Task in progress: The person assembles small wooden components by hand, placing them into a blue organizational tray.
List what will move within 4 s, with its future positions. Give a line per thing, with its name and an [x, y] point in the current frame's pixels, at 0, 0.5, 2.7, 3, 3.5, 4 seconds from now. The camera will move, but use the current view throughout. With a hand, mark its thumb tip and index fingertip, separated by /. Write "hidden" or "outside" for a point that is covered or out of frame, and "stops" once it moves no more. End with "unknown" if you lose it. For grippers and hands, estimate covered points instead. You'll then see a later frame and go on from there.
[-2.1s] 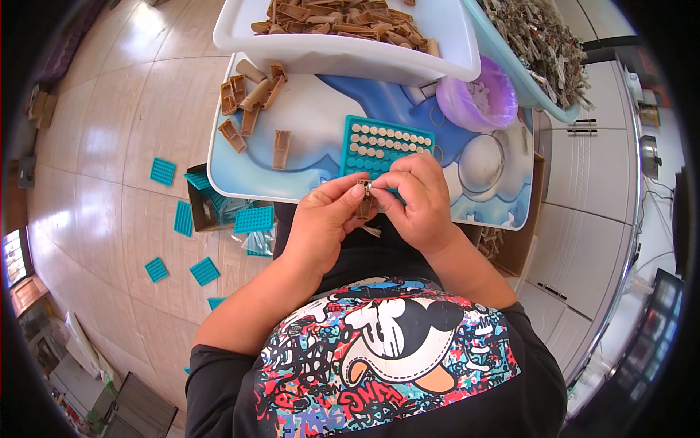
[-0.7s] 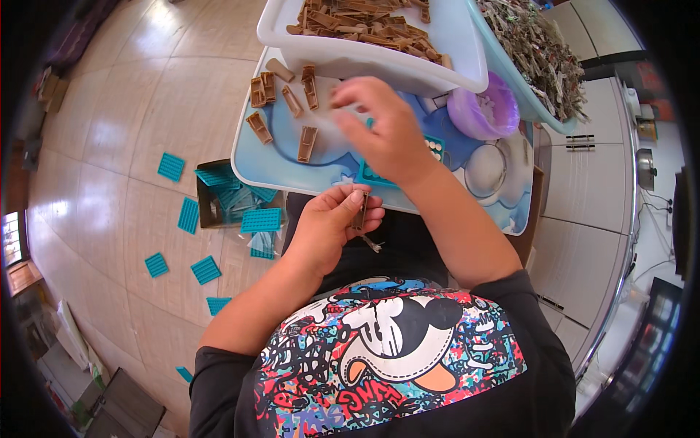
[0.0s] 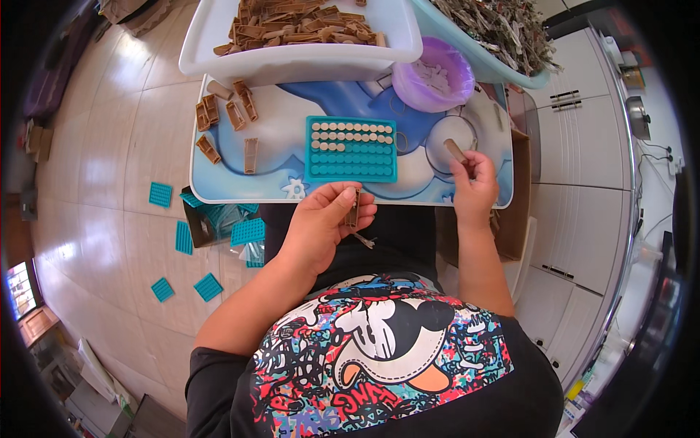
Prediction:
brown plastic half shell: [351, 210] [354, 207] [376, 199] [373, 198] [356, 199] [360, 205]
brown plastic half shell: [455, 151] [442, 162] [379, 196] [375, 195] [358, 196] [361, 204]
left hand: [349, 188]/[360, 187] [345, 184]/[359, 180] [374, 212]/[375, 196] [376, 205]/[381, 175] [357, 190]/[362, 171] [356, 191]/[367, 182]
right hand: [452, 160]/[459, 155] [430, 177]/[451, 149] [383, 204]/[384, 180] [443, 74]/[443, 67] [437, 68]/[432, 59] [457, 60]/[462, 63]

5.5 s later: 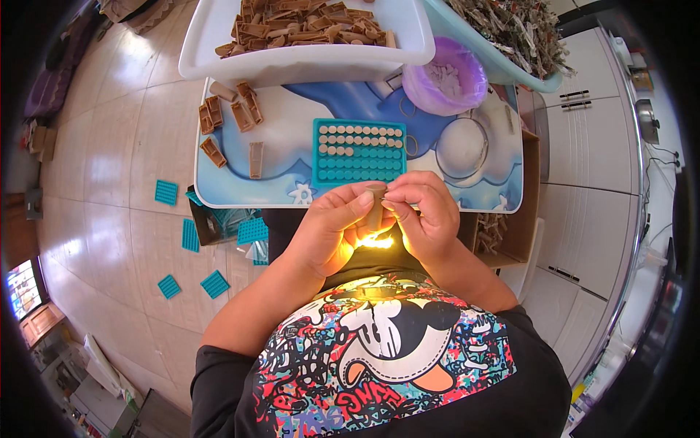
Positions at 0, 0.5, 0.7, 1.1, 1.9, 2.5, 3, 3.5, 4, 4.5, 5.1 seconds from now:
brown plastic half shell: [374, 207] [380, 213] [379, 214] [380, 213] [388, 201] hidden hidden hidden hidden hidden hidden
brown plastic half shell: [256, 160] [256, 160] [256, 160] [256, 160] [256, 160] [252, 154] [327, 203] [368, 222] [366, 232] [367, 223] [367, 211]
small LED wire light string: [375, 242] [382, 247] [381, 248] [381, 246] [399, 246] [457, 178] [487, 140] [405, 236] [381, 245] [389, 205] [355, 268]
left hand: [367, 191]/[387, 187] [375, 196]/[394, 194] [374, 197]/[391, 195] [371, 195]/[387, 194] [365, 185]/[377, 195] [259, 157]/[247, 140] [332, 184]/[340, 177] [388, 200]/[400, 188] [376, 206]/[390, 205] [381, 209]/[387, 193] [351, 184]/[368, 174]
right hand: [388, 198]/[395, 195] [391, 200]/[398, 200] [390, 198]/[397, 198] [392, 198]/[398, 197] [395, 212]/[404, 192] [516, 221]/[521, 217] [480, 135]/[491, 130] [406, 221]/[407, 220] [399, 210]/[399, 201] [400, 208]/[405, 202] [377, 206]/[381, 201]

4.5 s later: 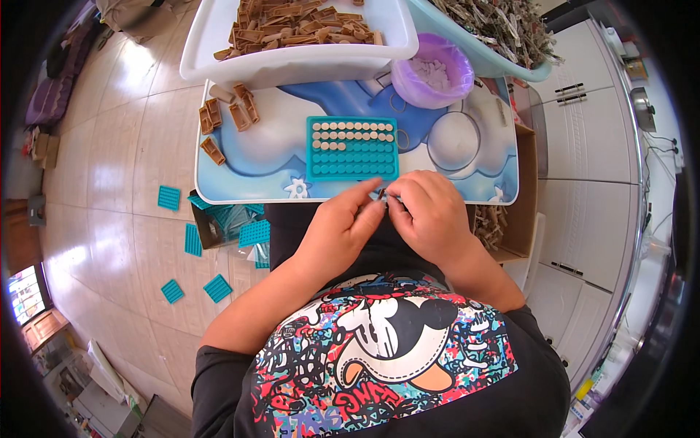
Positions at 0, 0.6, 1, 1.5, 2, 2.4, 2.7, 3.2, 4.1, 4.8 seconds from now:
brown plastic half shell: [361, 215] [360, 203] [359, 199] [360, 203] [341, 189] [338, 188] [338, 186] [352, 204] [322, 185] [322, 185]
small LED wire light string: [382, 197] [350, 259] [353, 257] [353, 257] [355, 224] [357, 233] [354, 234] [359, 239] [324, 221] [325, 220]
silver button battery: [341, 147] [341, 147] [341, 147] [341, 147] [341, 147] [341, 147] [341, 147] [341, 147] [334, 164] hidden
left hand: [374, 201]/[380, 186] [344, 177]/[361, 168] [339, 177]/[367, 166] [355, 187]/[370, 172] [336, 176]/[335, 165] [329, 175]/[332, 162] [332, 175]/[337, 162] [347, 187]/[355, 174] [309, 171]/[321, 163] [312, 171]/[324, 163]
right hand: [393, 200]/[397, 192] [369, 197]/[373, 192] [374, 193]/[376, 187] [374, 192]/[377, 187] [350, 220]/[366, 196] [358, 215]/[360, 196] [350, 218]/[350, 207] [363, 190]/[368, 184] [341, 167]/[345, 159] [341, 162]/[343, 154]

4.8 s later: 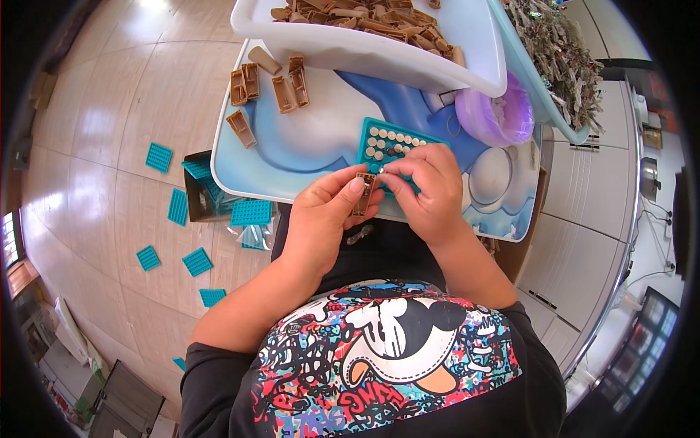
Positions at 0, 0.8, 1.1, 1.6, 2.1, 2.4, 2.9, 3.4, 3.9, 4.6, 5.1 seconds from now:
brown plastic half shell: [362, 194] [363, 194] [362, 195] [354, 199] [351, 204] [361, 209] [396, 222] [399, 220] [401, 224] [406, 227] [425, 228]
brown plastic half shell: [283, 94] [283, 94] [283, 94] [283, 94] [285, 84] [382, 125] [469, 192] [435, 223] [408, 227] [414, 229] [435, 230]
small LED wire light string: [360, 233] [360, 233] [360, 234] [363, 240] [358, 246] [363, 250] [395, 265] [396, 259] [395, 263] hidden hidden
silver button battery: [378, 155] [380, 166] [369, 185] hidden hidden hidden hidden hidden hidden hidden hidden
left hand: [358, 179]/[367, 169] [359, 177]/[368, 172] [358, 178]/[367, 171] [352, 178]/[363, 177] [353, 185]/[362, 184] [363, 190]/[372, 184] [399, 203]/[407, 198] [386, 190]/[409, 195] [387, 191]/[411, 195] [410, 234]/[408, 191] [413, 236]/[416, 224]
right hand: [390, 175]/[396, 168] [388, 169]/[393, 161] [379, 188]/[387, 181] [379, 186]/[378, 177] [290, 117]/[300, 103] [410, 138]/[409, 130] [470, 182]/[474, 167] [419, 243]/[446, 193] [395, 249]/[420, 198] [416, 237]/[420, 204] [442, 231]/[435, 217]

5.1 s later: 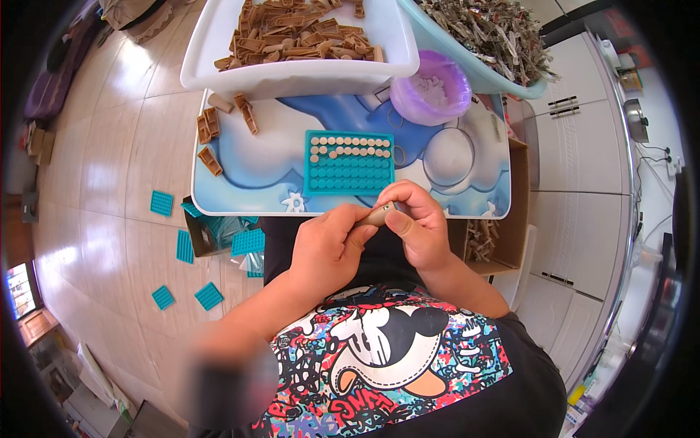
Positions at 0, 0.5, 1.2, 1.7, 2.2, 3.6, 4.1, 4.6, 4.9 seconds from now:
brown plastic half shell: [376, 217] [371, 218] [365, 219] [361, 218] [361, 212] [369, 220] stops
brown plastic half shell: [378, 215] [374, 214] [366, 217] [362, 217] [362, 210] [369, 219] stops
small LED wire light string: hidden hidden [350, 257] [352, 254] [358, 250] [368, 259] [369, 262] [371, 272] [369, 271]
small clear plastic tab: hidden hidden hidden hidden [387, 190] [379, 210] stops
left hand: [369, 228]/[369, 216] [367, 215]/[380, 200] [366, 213]/[377, 198] [359, 203]/[371, 195] [356, 196]/[373, 186] [361, 202]/[384, 197] [364, 203]/[385, 200] [364, 200]/[387, 204] [363, 203]/[384, 207]
right hand: [389, 215]/[383, 205] [426, 137]/[426, 123] [427, 90]/[414, 78] [435, 81]/[429, 72] [400, 197]/[390, 176] [384, 213]/[388, 204] [386, 213]/[391, 210] [390, 208]/[394, 204] [385, 210]/[391, 208]

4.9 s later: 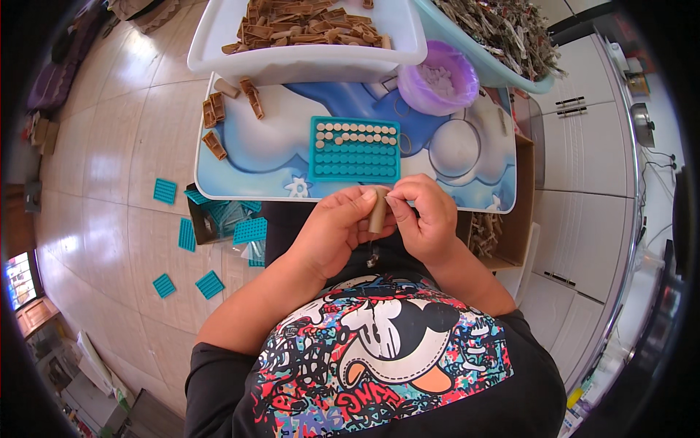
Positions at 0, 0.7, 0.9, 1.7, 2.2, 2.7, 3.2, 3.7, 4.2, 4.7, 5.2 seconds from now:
brown plastic half shell: [377, 210] [476, 215] [528, 223] hidden hidden hidden hidden hidden hidden hidden hidden
brown plastic half shell: [377, 209] [476, 214] [529, 222] hidden hidden hidden hidden hidden hidden hidden hidden
brown plastic half shell: [213, 145] [212, 141] [212, 141] [321, 210] [344, 224] [366, 238] [357, 224] [349, 213] [357, 216] [359, 214] [352, 200]
small LED wire light string: [373, 258] [430, 247] [504, 248] hidden hidden hidden hidden hidden hidden hidden hidden
small LED wire light string: [502, 120] [502, 120] [502, 120] [522, 117] [417, 241] [385, 271] [376, 261] [364, 271] [364, 267] [368, 259] [365, 241]
left hand: [369, 189]/[389, 194] [255, 137]/[247, 134] [223, 133]/[198, 130] [334, 181]/[340, 179] [392, 202]/[403, 196] [381, 209]/[396, 229] [374, 200]/[382, 207] [339, 173]/[364, 176] [345, 180]/[369, 176] [359, 194]/[364, 174] [347, 180]/[343, 164]
right hand: [390, 197]/[396, 195] [498, 218]/[485, 194] [539, 220]/[536, 216] [515, 132]/[518, 127] [428, 235]/[427, 233] [406, 208]/[405, 198] [401, 200]/[401, 195] [387, 209]/[391, 203] [372, 207]/[375, 199] [376, 207]/[380, 197] [366, 225]/[374, 215]

